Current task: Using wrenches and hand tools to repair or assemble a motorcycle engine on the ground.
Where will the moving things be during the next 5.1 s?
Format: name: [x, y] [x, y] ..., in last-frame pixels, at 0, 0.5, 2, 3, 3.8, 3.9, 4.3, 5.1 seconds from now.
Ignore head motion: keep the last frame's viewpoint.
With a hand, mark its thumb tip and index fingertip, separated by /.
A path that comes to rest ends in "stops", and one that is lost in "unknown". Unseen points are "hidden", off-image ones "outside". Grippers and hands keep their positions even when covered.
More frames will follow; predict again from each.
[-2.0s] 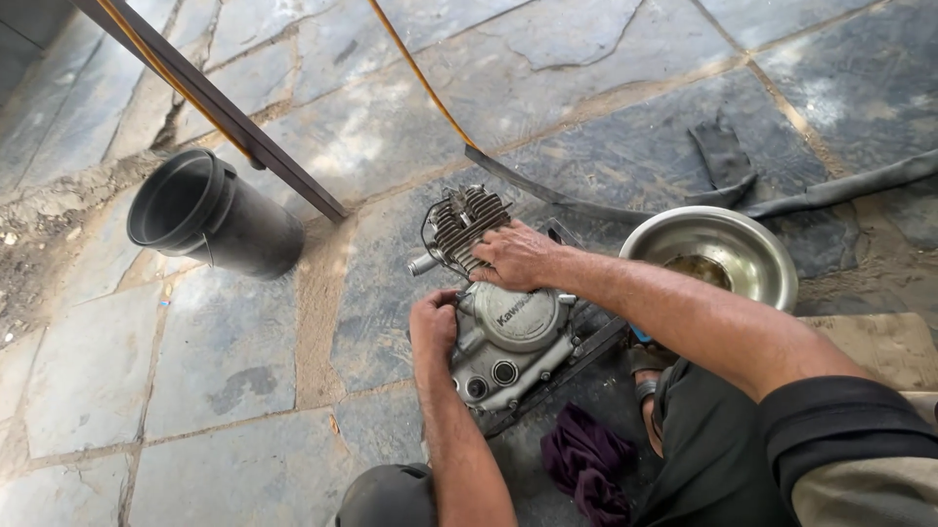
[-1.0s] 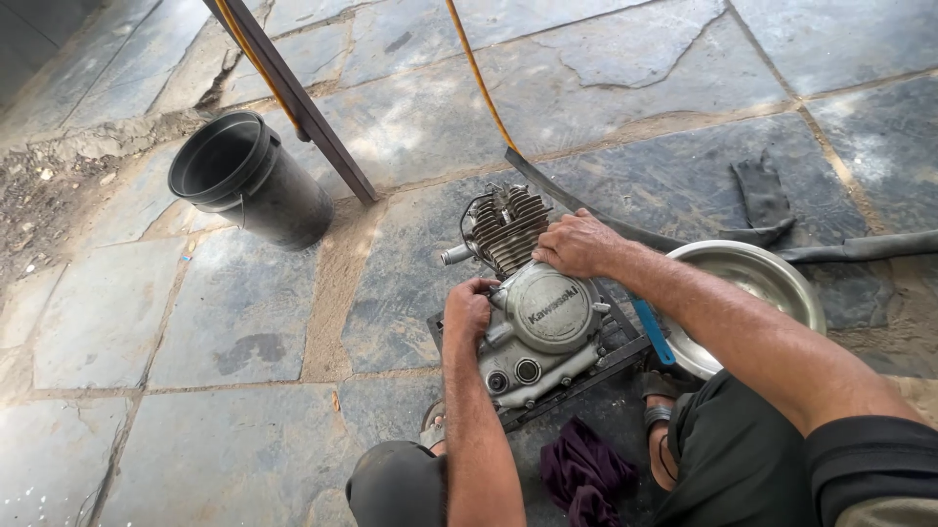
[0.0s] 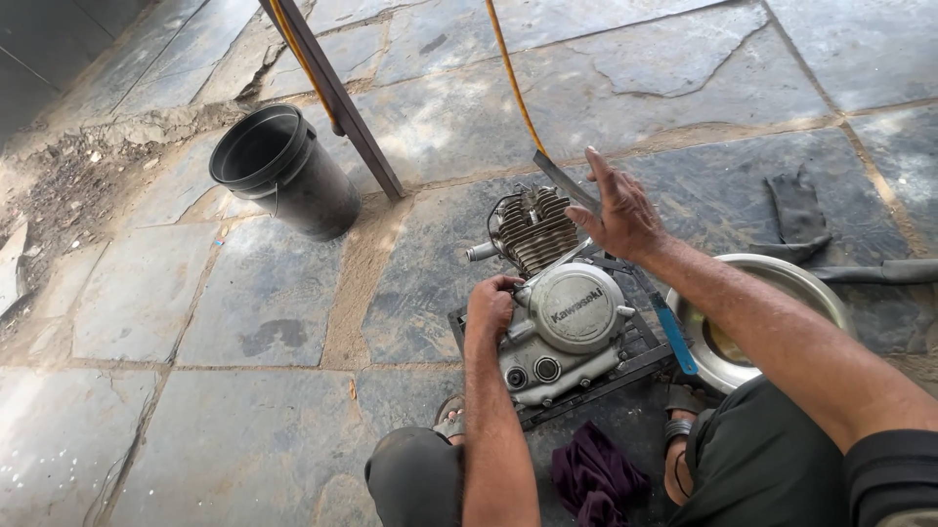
long silver ring spanner: [554, 265] [547, 275] [551, 266] [550, 267] [548, 265] [548, 266] [544, 264] [522, 264]
left hand: [508, 300]/[523, 284] [506, 301]/[522, 284] [502, 299]/[515, 286] [507, 299]/[517, 285] [508, 286]/[507, 284] [507, 283]/[506, 284] [507, 291]/[505, 280] [501, 296]/[505, 293]
right hand: [570, 209]/[597, 144] [545, 266]/[543, 216] [570, 207]/[531, 179] [590, 240]/[565, 243] [556, 265]/[566, 257] [554, 265]/[567, 257] [541, 267]/[565, 253] [512, 241]/[545, 239]

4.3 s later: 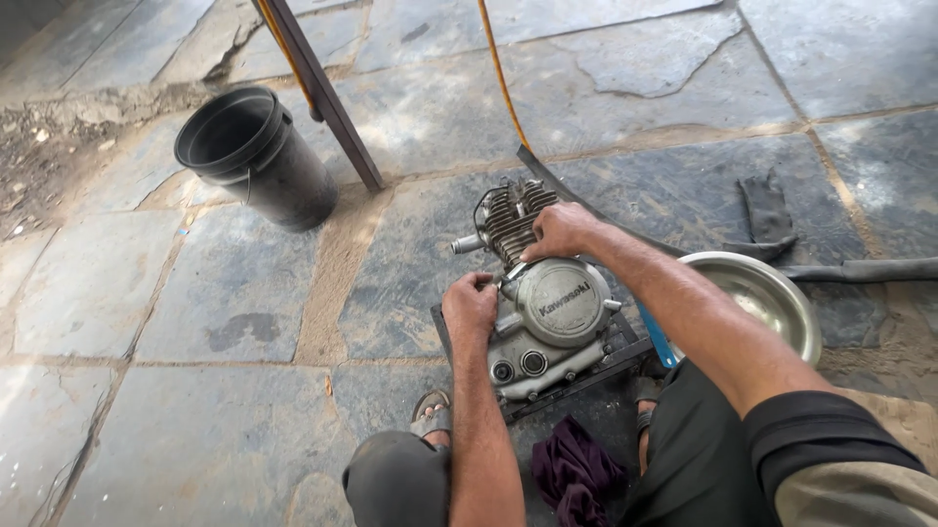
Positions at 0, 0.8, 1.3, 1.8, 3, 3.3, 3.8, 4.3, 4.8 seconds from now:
long silver ring spanner: [528, 259] [505, 258] [495, 265] [474, 258] [539, 254] [544, 259] [542, 249] [537, 253] [563, 270]
left hand: [491, 286]/[488, 275] [484, 291]/[488, 288] [501, 308]/[499, 303] [497, 307]/[496, 306] [494, 288]/[502, 280] [504, 294]/[511, 283] [509, 278]/[516, 284] [525, 296]/[523, 292] [521, 296]/[524, 290]
right hand: [524, 262]/[548, 248] [495, 235]/[528, 233] [457, 231]/[465, 223] [462, 256]/[440, 237] [539, 228]/[530, 200] [555, 252]/[556, 244] [548, 243]/[572, 233] [536, 247]/[552, 223] [568, 253]/[597, 244]

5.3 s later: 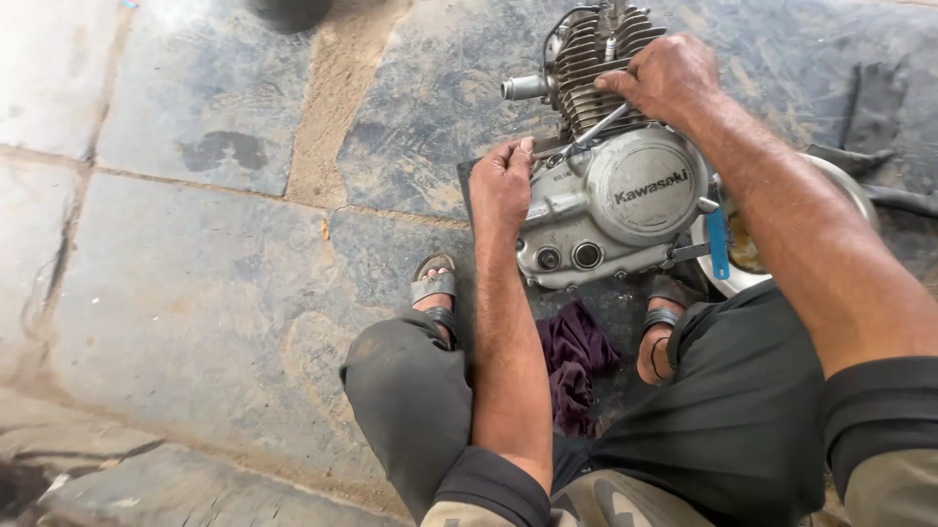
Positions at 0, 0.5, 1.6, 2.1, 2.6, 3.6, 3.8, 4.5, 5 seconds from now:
long silver ring spanner: [613, 117] [582, 90] [518, 117] [499, 125] [538, 144] [438, 153] [436, 189] [432, 168] [510, 124]
left hand: [527, 138]/[529, 141] [525, 164]/[525, 152] [530, 185]/[522, 184] [521, 189]/[515, 190] [509, 186]/[510, 177] [505, 191]/[476, 164] [461, 173]/[455, 162] [495, 188]/[488, 202] [509, 190]/[503, 184]
right hand: [601, 84]/[639, 89] [594, 62]/[633, 72] [455, 100]/[483, 89] [474, 168]/[491, 156] [519, 140]/[555, 134] [423, 186]/[426, 192] [403, 215]/[389, 209] [428, 183]/[424, 167] [506, 109]/[522, 74]

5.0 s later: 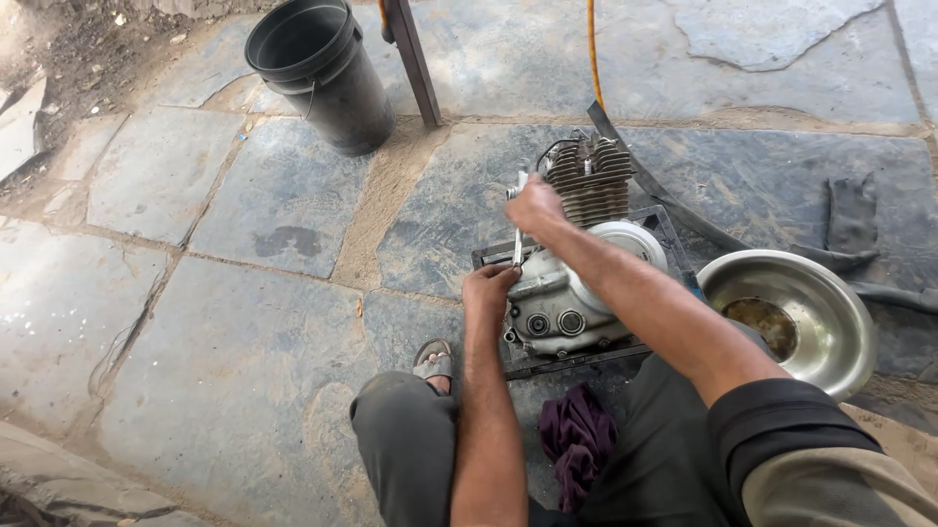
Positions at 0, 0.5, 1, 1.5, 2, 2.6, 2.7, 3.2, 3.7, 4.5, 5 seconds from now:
long silver ring spanner: [520, 221] [513, 213] [451, 271] [505, 222] [477, 234] [513, 236] [509, 222] [445, 266] [488, 212] [466, 248] [502, 191]
left hand: [517, 272]/[513, 268] [508, 270]/[509, 267] [497, 276]/[491, 278] [507, 275]/[504, 271] [504, 278]/[501, 280] [507, 280]/[508, 276] [504, 273]/[506, 273] [486, 273]/[481, 271] [494, 271]/[494, 269] [502, 273]/[505, 281] [493, 259]/[504, 265]
right hand: [518, 210]/[533, 185] [516, 194]/[534, 150] [449, 273]/[428, 254] [502, 224]/[506, 222] [456, 224]/[464, 220] [510, 218]/[524, 198] [506, 212]/[522, 188] [444, 270]/[447, 274] [486, 214]/[491, 196] [471, 255]/[472, 249] [497, 186]/[506, 188]

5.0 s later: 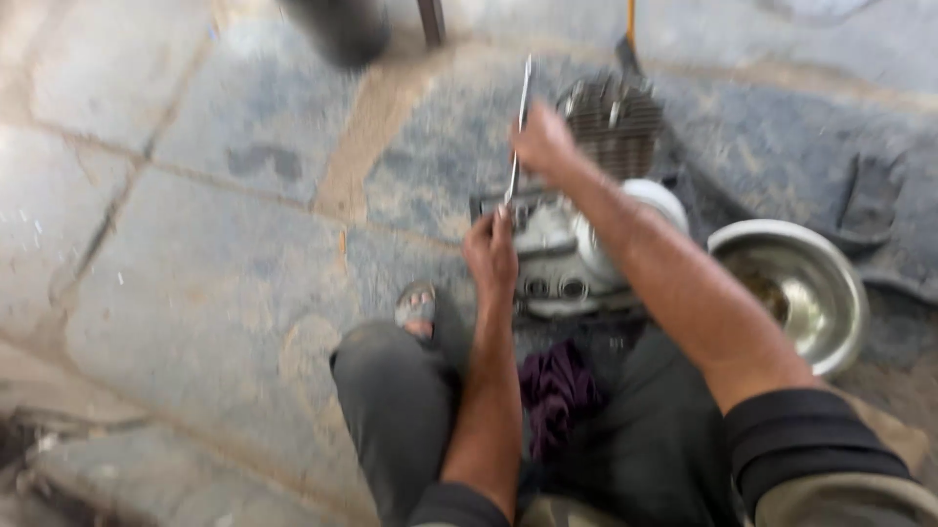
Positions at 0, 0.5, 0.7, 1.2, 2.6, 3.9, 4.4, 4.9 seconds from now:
long silver ring spanner: [519, 133] [476, 168] [473, 183] [540, 160] [533, 152] [548, 169] [509, 165] [485, 178]
left hand: [502, 211]/[512, 219] [508, 220]/[510, 213] [520, 226]/[520, 223] [532, 224]/[531, 217] [506, 202]/[516, 208] [527, 223]/[526, 215] [528, 219]/[527, 214] [527, 233]/[522, 234]
right hand: [513, 126]/[523, 130] [474, 182]/[481, 166] [471, 196]/[479, 185] [534, 159]/[534, 161] [526, 119]/[530, 139] [542, 143]/[546, 153] [482, 134]/[486, 149] [490, 175]/[489, 162]

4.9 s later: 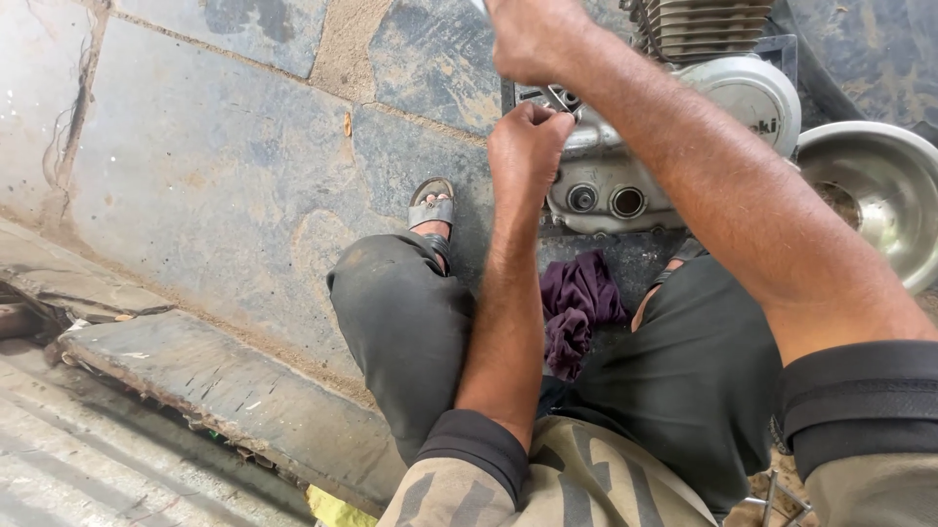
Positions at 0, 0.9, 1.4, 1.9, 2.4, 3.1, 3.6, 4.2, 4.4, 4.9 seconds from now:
long silver ring spanner: [516, 47] [588, 34] [577, 21] [539, 35] [557, 44] [475, 98] [565, 31] [514, 34] [464, 97] [574, 31]
left hand: [565, 125]/[558, 126] [564, 124]/[559, 115] [559, 119]/[560, 109] [556, 126]/[550, 120] [560, 122]/[552, 117] [541, 118]/[530, 118] [550, 122]/[545, 117] [543, 123]/[542, 122] [533, 106]/[524, 104] [551, 115]/[549, 110]
right hand: [523, 43]/[522, 24] [575, 21]/outside outside [526, 5]/outside [558, 34]/[569, 22] [466, 101]/[470, 88] [565, 29]/outside [515, 36]/outside [469, 104]/[464, 88] [574, 36]/outside

